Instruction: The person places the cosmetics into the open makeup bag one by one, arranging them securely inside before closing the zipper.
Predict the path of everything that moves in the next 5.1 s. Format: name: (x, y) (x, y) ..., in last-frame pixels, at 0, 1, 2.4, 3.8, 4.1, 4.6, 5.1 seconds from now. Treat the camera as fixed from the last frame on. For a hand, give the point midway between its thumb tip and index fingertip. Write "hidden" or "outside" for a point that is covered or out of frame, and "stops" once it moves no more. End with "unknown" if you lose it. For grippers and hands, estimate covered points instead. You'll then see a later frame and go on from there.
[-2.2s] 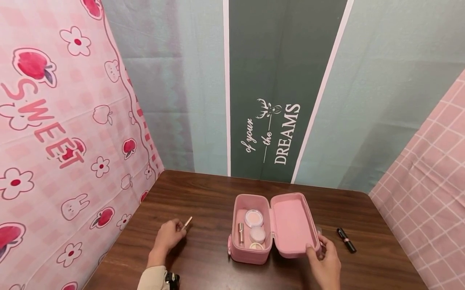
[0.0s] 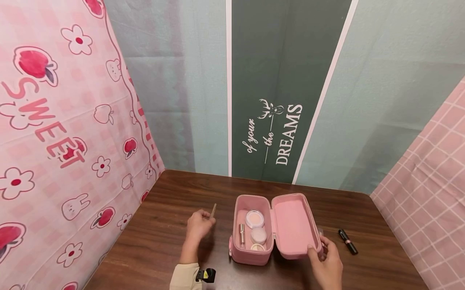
slim rose-gold makeup pencil: (211, 217) (231, 220) (242, 220) (250, 233) stops
left hand: (215, 222) (233, 216) (249, 217) (244, 204) (243, 204) (243, 205) (240, 210)
right hand: (323, 245) (323, 245) (323, 245) (319, 252) (317, 256) (317, 255) (323, 243)

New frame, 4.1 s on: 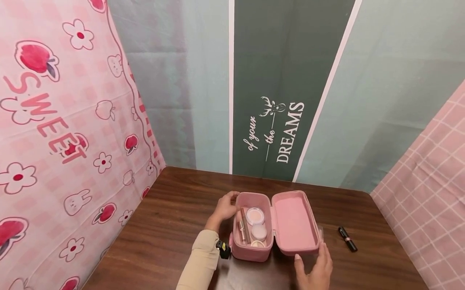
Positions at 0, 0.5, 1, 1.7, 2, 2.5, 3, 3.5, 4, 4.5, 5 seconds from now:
pink makeup case: (272, 227) (272, 227) (272, 225) (269, 225) (269, 224) (268, 224) (268, 223) (268, 223) (265, 219) stops
left hand: (244, 202) (244, 202) (241, 208) (236, 219) (236, 215) (238, 206) (237, 205) (236, 208) (236, 222) (241, 231) (240, 216)
right hand: (317, 253) (317, 253) (323, 241) (320, 221) (319, 227) (287, 250) (283, 250) (287, 248) (298, 231) (301, 224) (299, 239)

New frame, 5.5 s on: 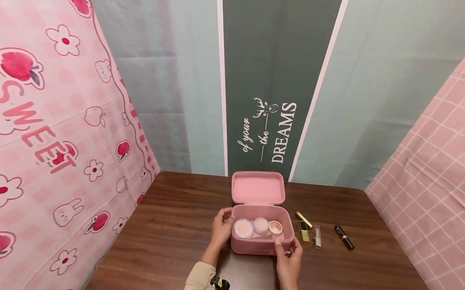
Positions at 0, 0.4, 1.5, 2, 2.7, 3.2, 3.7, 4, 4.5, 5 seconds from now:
pink makeup case: (260, 217) (259, 217) (253, 223) (252, 222) (252, 222) stops
left hand: (237, 215) (239, 221) (242, 240) (215, 209) (215, 206) (214, 222) (217, 227) stops
right hand: (293, 242) (294, 237) (298, 226) (286, 243) (283, 243) (288, 234) (291, 232) (295, 233) (310, 235) (315, 236)

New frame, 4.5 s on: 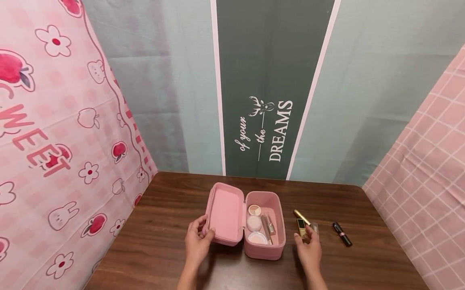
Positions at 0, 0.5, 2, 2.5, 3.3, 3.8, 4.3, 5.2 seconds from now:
square gold and black lipstick: (302, 228) (305, 230) (306, 225) (304, 222) (289, 213) (278, 211) (268, 210) (265, 223)
right hand: (308, 233) (313, 234) (313, 236) (312, 231) (298, 225) (287, 223) (275, 217) (269, 219)

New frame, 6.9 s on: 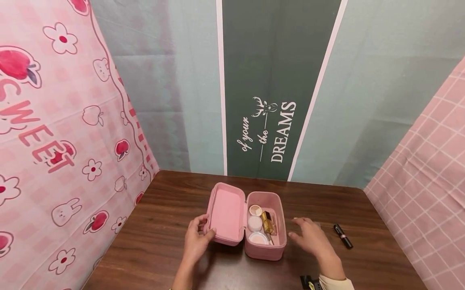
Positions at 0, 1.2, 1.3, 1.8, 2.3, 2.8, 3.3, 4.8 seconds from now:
clear-capped silver lipstick: (319, 234) (319, 234) (319, 234) (319, 234) (318, 233) (322, 234) (323, 229) (299, 219)
right hand: (297, 231) (316, 236) (318, 235) (327, 239) (324, 242) (326, 243) (330, 238) (308, 233)

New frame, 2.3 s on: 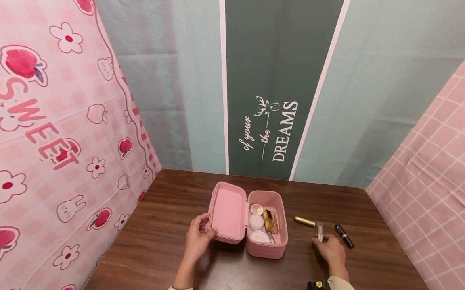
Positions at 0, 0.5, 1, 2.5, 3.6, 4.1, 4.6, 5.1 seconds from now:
clear-capped silver lipstick: (319, 232) (323, 233) (325, 228) (300, 217) (280, 212) (276, 210) (276, 222) (277, 222)
right hand: (325, 241) (328, 242) (331, 238) (309, 232) (288, 220) (284, 218) stops

